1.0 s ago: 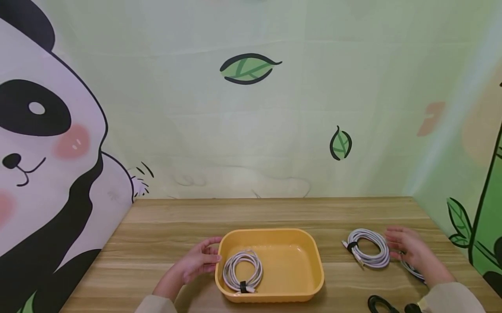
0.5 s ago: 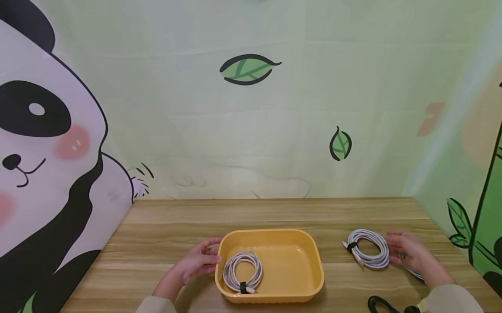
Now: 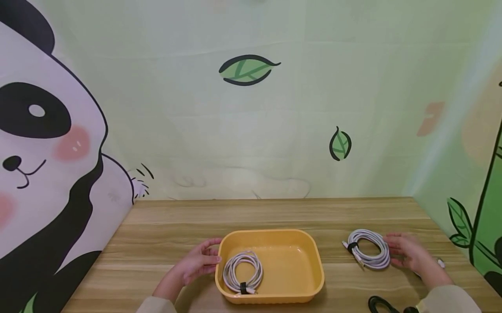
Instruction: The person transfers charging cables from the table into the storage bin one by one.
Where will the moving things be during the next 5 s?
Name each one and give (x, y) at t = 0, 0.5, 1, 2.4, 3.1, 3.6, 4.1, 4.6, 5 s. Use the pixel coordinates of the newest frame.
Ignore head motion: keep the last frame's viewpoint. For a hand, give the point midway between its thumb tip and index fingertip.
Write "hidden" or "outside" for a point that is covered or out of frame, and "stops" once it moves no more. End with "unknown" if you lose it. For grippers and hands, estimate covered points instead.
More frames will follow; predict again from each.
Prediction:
large coiled white cable: (368, 249) (368, 249) (368, 249) (369, 249) (367, 247) (366, 245) (359, 241) (350, 239) (344, 240)
right hand: (368, 231) (367, 233) (368, 237) (370, 240) (369, 236) (367, 234) (359, 229) (350, 225) (344, 224)

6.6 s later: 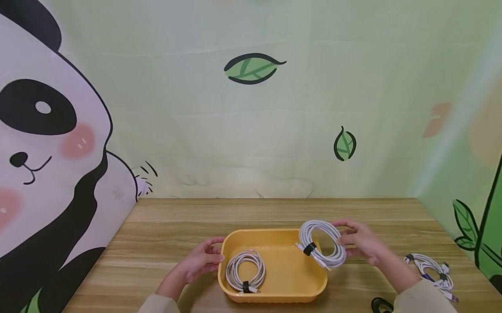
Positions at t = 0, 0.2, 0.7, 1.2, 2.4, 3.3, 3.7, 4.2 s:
large coiled white cable: (322, 244) (318, 247) (310, 250) (302, 253) (288, 260) (285, 266) (285, 268) (286, 272)
right hand: (324, 226) (320, 228) (312, 230) (304, 232) (289, 239) (286, 243) (287, 246) (287, 249)

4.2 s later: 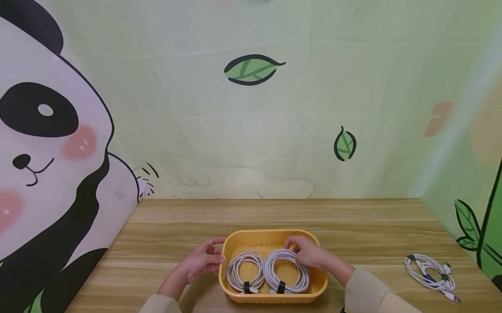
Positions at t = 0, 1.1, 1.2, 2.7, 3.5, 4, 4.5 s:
right hand: (287, 249) (284, 251) (283, 250) (300, 231) (321, 235) (331, 243) (339, 251)

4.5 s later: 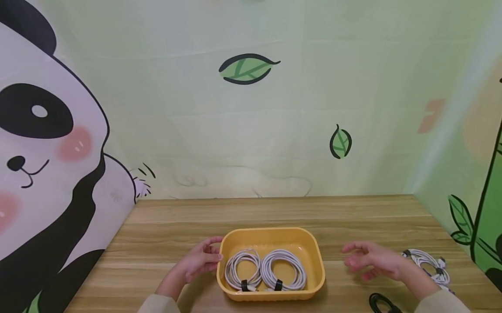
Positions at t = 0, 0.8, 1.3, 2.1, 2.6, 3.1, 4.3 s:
right hand: (336, 248) (348, 259) (356, 265) (362, 275) (362, 279) (364, 283) (360, 280)

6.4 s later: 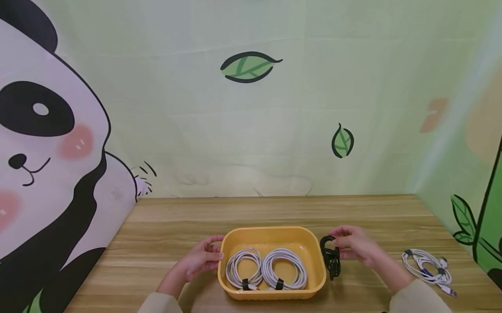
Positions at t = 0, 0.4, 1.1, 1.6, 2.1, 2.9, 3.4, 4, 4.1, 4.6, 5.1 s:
bundled black cable: (331, 256) (319, 251) (303, 244) (293, 242) (285, 240) (274, 241) (267, 241) (262, 238) (259, 239) (254, 238) (249, 240)
right hand: (321, 232) (313, 228) (302, 224) (295, 223) (289, 223) (280, 225) (274, 226) (270, 224) (269, 224) (262, 225) (257, 226)

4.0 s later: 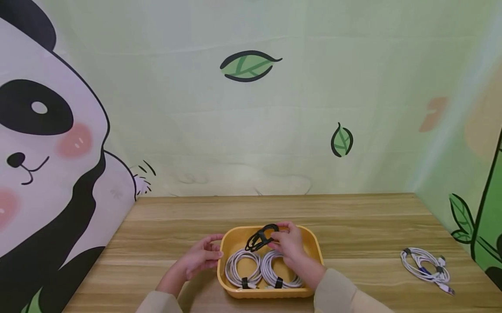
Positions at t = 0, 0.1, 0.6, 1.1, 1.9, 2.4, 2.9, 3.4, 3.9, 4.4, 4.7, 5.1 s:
bundled black cable: (261, 237) (259, 237) (253, 237) (248, 239) (243, 238) (242, 239) (242, 241) stops
right hand: (270, 223) (268, 223) (261, 224) (257, 225) (250, 225) (249, 225) (250, 227) (253, 230) (255, 231) (255, 229) stops

